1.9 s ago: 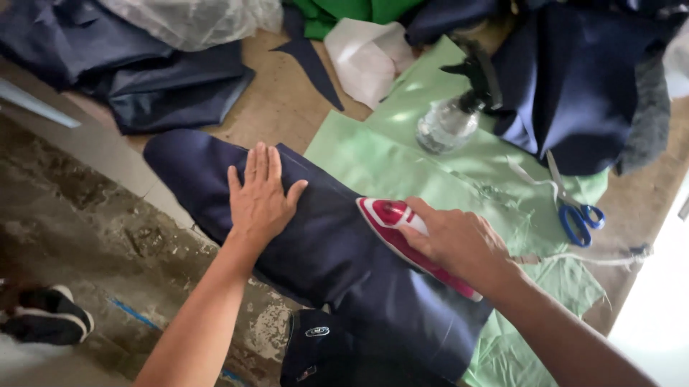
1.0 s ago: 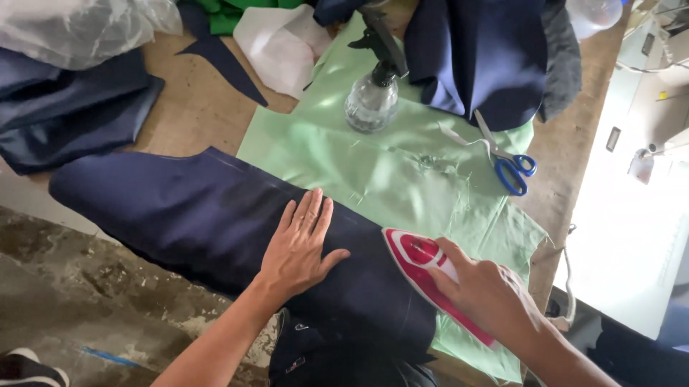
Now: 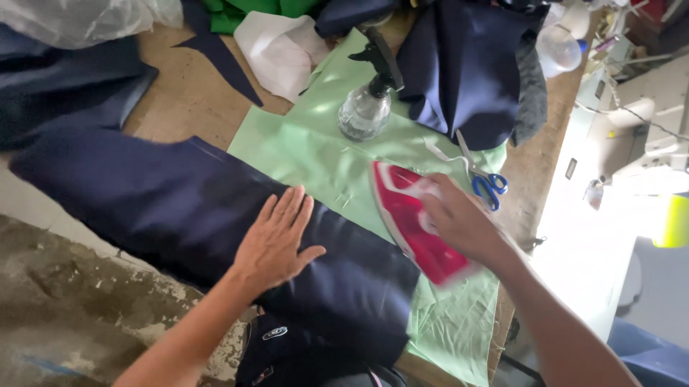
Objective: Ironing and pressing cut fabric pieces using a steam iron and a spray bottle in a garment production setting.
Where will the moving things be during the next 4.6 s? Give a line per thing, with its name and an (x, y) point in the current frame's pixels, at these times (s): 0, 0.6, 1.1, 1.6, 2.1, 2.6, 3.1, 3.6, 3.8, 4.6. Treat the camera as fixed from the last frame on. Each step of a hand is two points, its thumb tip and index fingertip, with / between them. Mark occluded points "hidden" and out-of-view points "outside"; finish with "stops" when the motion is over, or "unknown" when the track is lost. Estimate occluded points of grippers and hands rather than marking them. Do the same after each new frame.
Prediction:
red and white steam iron: (426, 224) (386, 253) (372, 250) (424, 287) (473, 300) (383, 274) (298, 246) (391, 200) (406, 203) (406, 203)
long navy fabric panel: (228, 224) (228, 224) (228, 224) (228, 224) (279, 268) (281, 300) (268, 281) (284, 283) (267, 271) (265, 226)
left hand: (326, 249)/(311, 198) (312, 240)/(286, 192) (313, 240)/(286, 192) (315, 237)/(288, 190) (403, 303)/(396, 247) (288, 235)/(287, 216) (177, 220)/(159, 222) (172, 208)/(153, 207) (186, 179)/(160, 187) (289, 214)/(292, 163)
right hand: (417, 201)/(419, 187) (373, 241)/(373, 220) (359, 235)/(360, 217) (415, 269)/(420, 252) (472, 279)/(468, 256) (368, 263)/(370, 244) (276, 237)/(282, 219) (368, 172)/(384, 146) (374, 250)/(382, 224) (324, 289)/(350, 247)

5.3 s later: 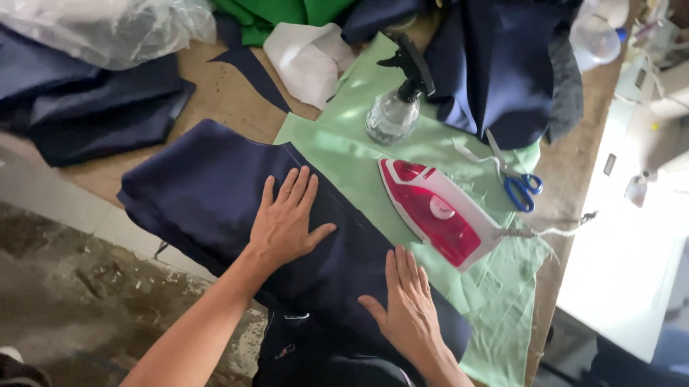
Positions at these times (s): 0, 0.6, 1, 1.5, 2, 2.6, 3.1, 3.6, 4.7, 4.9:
red and white steam iron: (439, 213) (431, 240) (396, 255) (388, 243) (355, 215) (320, 191) (343, 207) (323, 193) (356, 218) (330, 202)
long navy fabric panel: (296, 242) (295, 249) (284, 248) (289, 251) (282, 255) (280, 256) stops
left hand: (335, 226)/(316, 176) (332, 232)/(311, 181) (314, 203)/(303, 174) (274, 161)/(266, 173) (267, 171)/(257, 173) (264, 176)/(253, 176) (263, 177)/(252, 177) (262, 177)/(251, 178) (257, 173)/(248, 173) (256, 178)/(247, 177)
right hand: (363, 297)/(392, 252) (435, 243)/(434, 207) (397, 248)/(391, 219) (380, 232)/(381, 206) (348, 203)/(349, 181) (306, 179)/(310, 157) (330, 193)/(336, 173) (307, 179)/(314, 158) (348, 208)/(353, 188) (318, 191)/(323, 169)

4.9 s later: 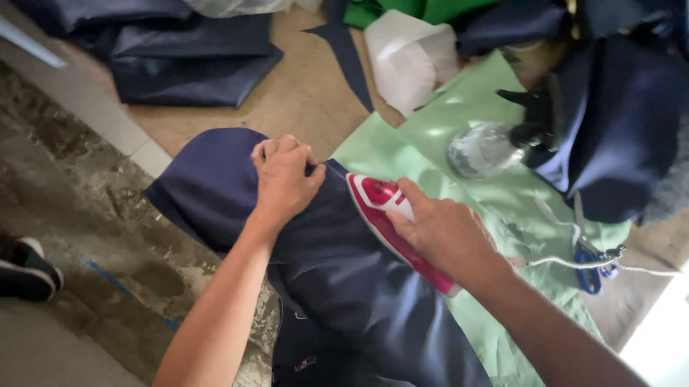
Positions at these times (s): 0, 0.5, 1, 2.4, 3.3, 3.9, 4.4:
red and white steam iron: (401, 230) (378, 204) (383, 211) (459, 320) (476, 354) (506, 341) (444, 273)
long navy fabric panel: (318, 256) (311, 252) (311, 253) (336, 269) (331, 255) (326, 234) (309, 245)
left hand: (320, 171)/(310, 167) (318, 172)/(307, 169) (315, 171)/(306, 168) (380, 226)/(333, 174) (378, 227)/(380, 202) (359, 157)/(353, 147) (332, 181)/(319, 180)
right hand: (391, 214)/(399, 188) (369, 188)/(378, 165) (368, 190)/(381, 170) (456, 311)/(464, 284) (476, 344)/(484, 318) (510, 329)/(514, 300) (438, 260)/(444, 239)

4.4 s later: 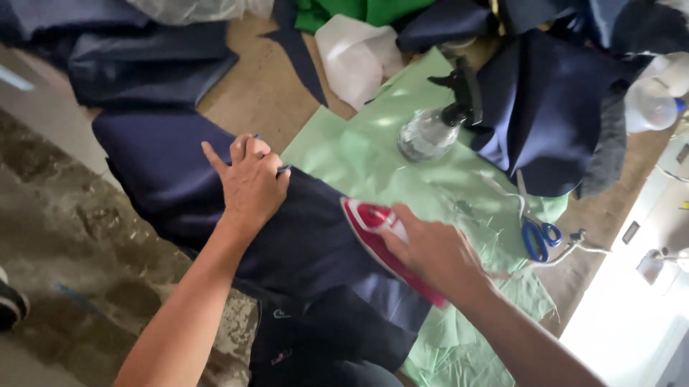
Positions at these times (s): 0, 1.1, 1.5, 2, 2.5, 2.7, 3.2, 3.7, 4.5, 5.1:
red and white steam iron: (393, 247) (499, 302) (494, 288) (494, 288) (494, 288) (494, 288) (494, 288) (494, 288) (493, 290) (420, 288)
long navy fabric panel: (269, 234) (295, 247) (288, 298) outside (266, 213) (286, 225) (292, 221) (284, 237) (297, 237) (290, 233)
left hand: (287, 172)/(275, 172) (279, 174)/(269, 170) (248, 217)/(222, 219) outside (392, 217)/(393, 202) (337, 208)/(346, 182) (310, 228)/(324, 182) (300, 248)/(310, 196) (279, 115)/(266, 93) (261, 112)/(253, 112)
right hand: (384, 234)/(392, 217) (498, 270)/(502, 259) (379, 276)/(395, 218) outside (346, 288)/(406, 261) (374, 303)/(416, 285) (337, 355)/(402, 354) outside (489, 274)/(501, 248) (419, 278)/(421, 252)

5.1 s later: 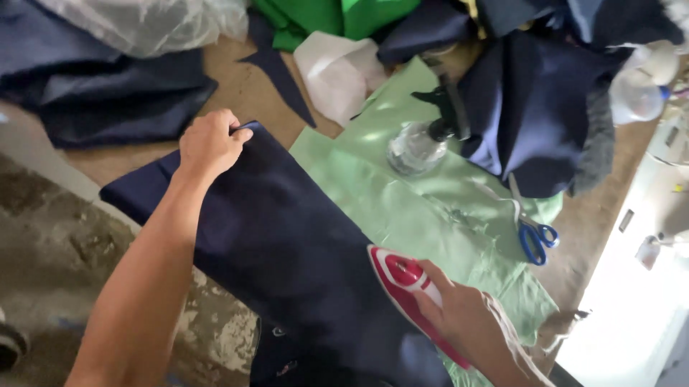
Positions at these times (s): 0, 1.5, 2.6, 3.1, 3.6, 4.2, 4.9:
red and white steam iron: (420, 301) (418, 283) (447, 316) (439, 308) (363, 245) (419, 306) (504, 377)
long navy fabric panel: (285, 253) (301, 271) (309, 275) (312, 281) (298, 273) (306, 279) (322, 292)
left hand: (246, 133)/(237, 133) (214, 165)/(202, 167) (355, 233)/(295, 196) (341, 227)/(293, 196) (291, 222)/(282, 195) (344, 235)/(292, 200) (397, 342)/(400, 283)
right hand: (418, 294)/(418, 265) (412, 275)/(415, 250) (442, 301)/(448, 280) (436, 295)/(440, 275) (343, 230)/(355, 213) (413, 288)/(419, 266) (507, 344)/(495, 330)

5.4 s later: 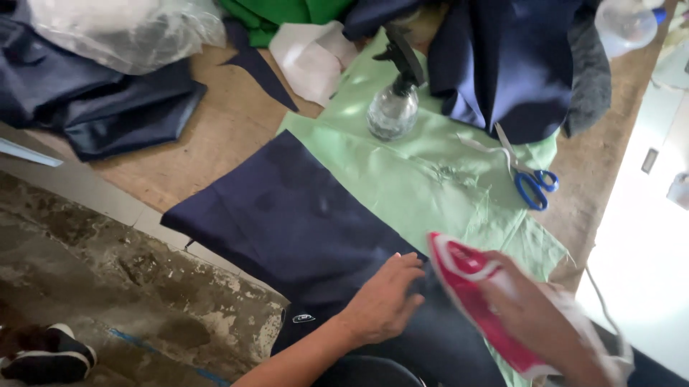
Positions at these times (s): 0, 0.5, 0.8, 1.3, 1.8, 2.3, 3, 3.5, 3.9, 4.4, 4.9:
red and white steam iron: (491, 305) (385, 245) (359, 221) (351, 210) (332, 201) (387, 239) (409, 262) (497, 307) (440, 284) (361, 225) (318, 192)
long navy fabric panel: (344, 274) (325, 263) (328, 266) (324, 264) (326, 274) (324, 276) (331, 280) (376, 298) (372, 312) (346, 296) (340, 291)
left hand: (422, 300)/(424, 274) (312, 210)/(289, 174) (310, 206)/(284, 176) (296, 202)/(278, 176) (298, 208)/(274, 180) (298, 208)/(273, 181) (298, 206)/(274, 182) (410, 302)/(408, 248) (384, 266)/(387, 249) (316, 235)/(284, 200) (317, 230)/(280, 196)
right hand: (478, 275)/(475, 267) (369, 227)/(381, 213) (337, 201)/(351, 187) (331, 192)/(344, 180) (311, 181)/(328, 169) (375, 221)/(385, 208) (397, 243)/(409, 227) (489, 276)/(489, 262) (428, 261)/(433, 243) (343, 205)/(359, 193) (293, 173)/(314, 162)

